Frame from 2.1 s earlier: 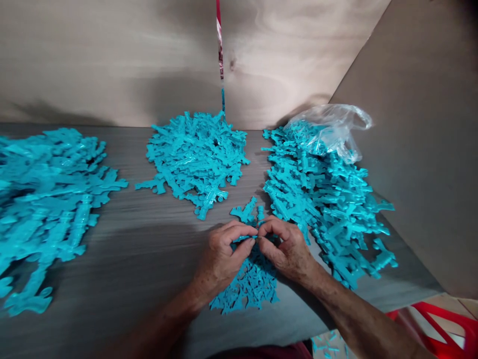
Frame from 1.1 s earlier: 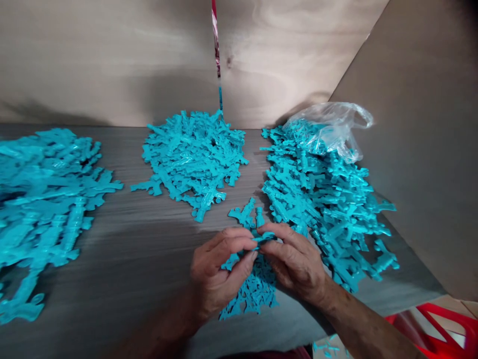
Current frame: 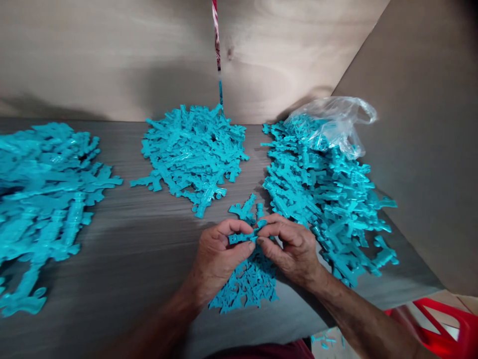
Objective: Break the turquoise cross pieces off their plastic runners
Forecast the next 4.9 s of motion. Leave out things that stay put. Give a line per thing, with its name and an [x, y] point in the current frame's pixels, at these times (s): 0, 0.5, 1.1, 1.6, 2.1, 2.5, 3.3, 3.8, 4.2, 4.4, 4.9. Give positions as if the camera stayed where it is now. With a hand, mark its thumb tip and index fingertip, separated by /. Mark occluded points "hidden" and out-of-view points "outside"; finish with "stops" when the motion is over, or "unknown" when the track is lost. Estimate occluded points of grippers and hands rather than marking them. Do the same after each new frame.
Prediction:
turquoise plastic cross piece: [251, 235] [251, 238] [253, 237] [254, 238] [255, 239] [254, 238] [252, 238] [250, 226] hidden hidden hidden
left hand: [252, 245]/[252, 236] [246, 241]/[253, 234] [244, 243]/[254, 237] [250, 243]/[256, 242] [247, 243]/[252, 241] [246, 237]/[247, 229] [244, 240]/[251, 233] [239, 231]/[243, 225] [199, 197]/[200, 189] [211, 202]/[215, 194] [235, 218]/[242, 214]
right hand: [262, 237]/[260, 242] [264, 240]/[259, 244] [268, 240]/[263, 247] [269, 241]/[262, 247] [262, 245]/[268, 243] [253, 248]/[257, 235] [261, 242]/[259, 239] [262, 234]/[260, 230] [278, 222]/[273, 218] [277, 222]/[271, 218] [268, 261]/[261, 255]

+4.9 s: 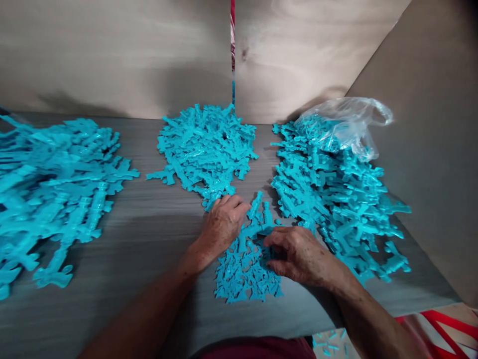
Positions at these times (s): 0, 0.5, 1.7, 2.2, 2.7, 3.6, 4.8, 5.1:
turquoise plastic cross piece: [253, 210] [252, 212] [253, 215] [257, 222] [260, 221] [262, 222] [265, 229] [265, 230]
left hand: [243, 214]/[250, 210] [245, 217]/[250, 200] [250, 225]/[243, 203] [254, 234]/[251, 196] [258, 234]/[259, 210] [262, 237]/[262, 219] [258, 239]/[263, 229] [258, 241]/[259, 216]
right hand: [274, 256]/[267, 250] [270, 268]/[272, 269] [271, 235]/[273, 238] [273, 232]/[274, 234] [269, 234]/[270, 231] [270, 229]/[271, 230] [271, 238]/[273, 240] [272, 242]/[273, 242]

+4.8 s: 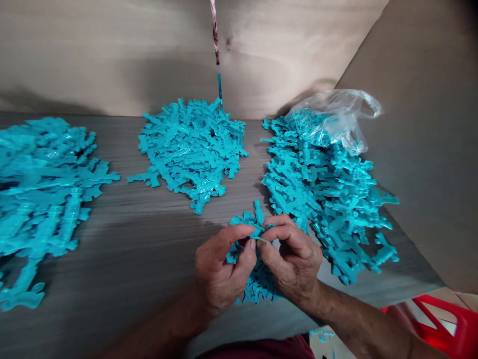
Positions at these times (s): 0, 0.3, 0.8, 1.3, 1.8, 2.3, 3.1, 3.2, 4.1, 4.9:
left hand: [248, 242]/[252, 232] [248, 245]/[247, 219] [247, 243]/[250, 225] [247, 245]/[254, 238] [247, 243]/[249, 231] [247, 242]/[250, 226] [249, 241]/[252, 223] [249, 243]/[252, 225] [244, 236]/[249, 223] [242, 238]/[245, 222]
right hand: [261, 241]/[264, 243] [263, 245]/[263, 246] [264, 240]/[264, 242] [265, 246]/[263, 247] [263, 245]/[264, 249] [263, 246]/[269, 247] [264, 241]/[270, 242] [264, 242]/[270, 243] [261, 242]/[253, 243] [256, 244]/[254, 243]

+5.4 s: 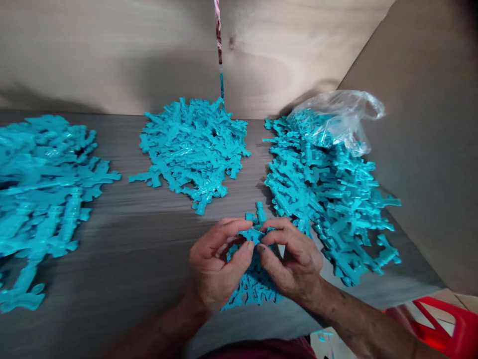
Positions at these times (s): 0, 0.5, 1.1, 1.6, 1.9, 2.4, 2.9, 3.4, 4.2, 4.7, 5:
turquoise plastic cross piece: [253, 236] [260, 240] [260, 241] [259, 242] [261, 242] [257, 238] [259, 245] [257, 231] [252, 232] stops
left hand: [248, 243]/[253, 228] [251, 247]/[257, 233] [252, 246]/[255, 238] [253, 249]/[257, 243] [254, 247]/[260, 247] [252, 245]/[253, 237] [252, 252]/[258, 249] [252, 237]/[250, 226] [243, 237]/[249, 227] stops
right hand: [263, 246]/[264, 248] [267, 249]/[268, 235] [265, 249]/[267, 231] [267, 249]/[266, 228] [267, 249]/[264, 231] [267, 245]/[268, 224] [272, 249]/[265, 239] [263, 238]/[265, 212] [263, 240]/[259, 232] [259, 241]/[257, 232] [254, 245]/[258, 239]

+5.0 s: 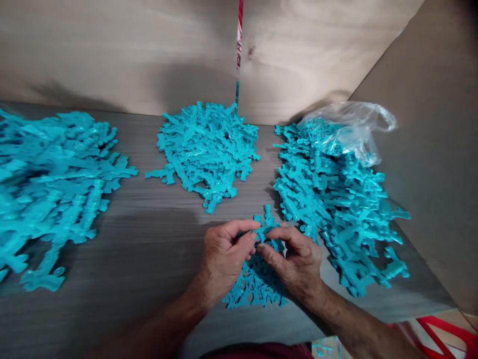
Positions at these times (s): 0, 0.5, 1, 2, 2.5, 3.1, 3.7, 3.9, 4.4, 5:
turquoise plastic cross piece: hidden hidden hidden hidden [257, 233] [246, 229] [247, 232] [248, 233] [252, 229] [255, 230]
left hand: [255, 234]/[260, 226] [258, 236]/[263, 227] [255, 235]/[261, 229] [257, 242]/[259, 231] [250, 237]/[261, 213] [245, 220]/[241, 212] [245, 217]/[244, 214] [247, 218]/[244, 215] [248, 222]/[238, 218] [249, 227]/[241, 218]
right hand: [264, 245]/[269, 239] [267, 244]/[270, 237] [267, 240]/[263, 236] [286, 232]/[277, 231] [273, 283]/[271, 266] [275, 271]/[279, 273] [270, 269]/[278, 279] [272, 266]/[272, 277] [272, 265]/[269, 263] [271, 260]/[266, 257]

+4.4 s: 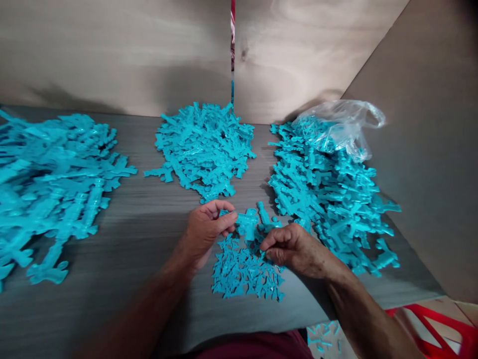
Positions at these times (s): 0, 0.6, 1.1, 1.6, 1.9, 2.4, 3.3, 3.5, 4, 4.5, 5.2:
turquoise plastic cross piece: [246, 222] [249, 223] [253, 222] [260, 234] [261, 236] [258, 234] [257, 227] [258, 231] [257, 235] stops
left hand: [242, 215]/[233, 212] [243, 220]/[235, 212] [241, 222]/[243, 222] [257, 236]/[263, 235] [258, 235]/[261, 242] [257, 230]/[257, 240] [250, 235]/[253, 225] [248, 234]/[256, 227] [251, 236]/[262, 230] stops
right hand: [266, 256]/[262, 255] [264, 251]/[260, 249] [269, 242]/[267, 240] [270, 240]/[266, 236] [269, 238]/[265, 238] [259, 242]/[268, 238] [281, 229]/[282, 235] [271, 242]/[274, 249] [265, 240]/[266, 247] [267, 242]/[270, 249] [270, 247]/[273, 254]

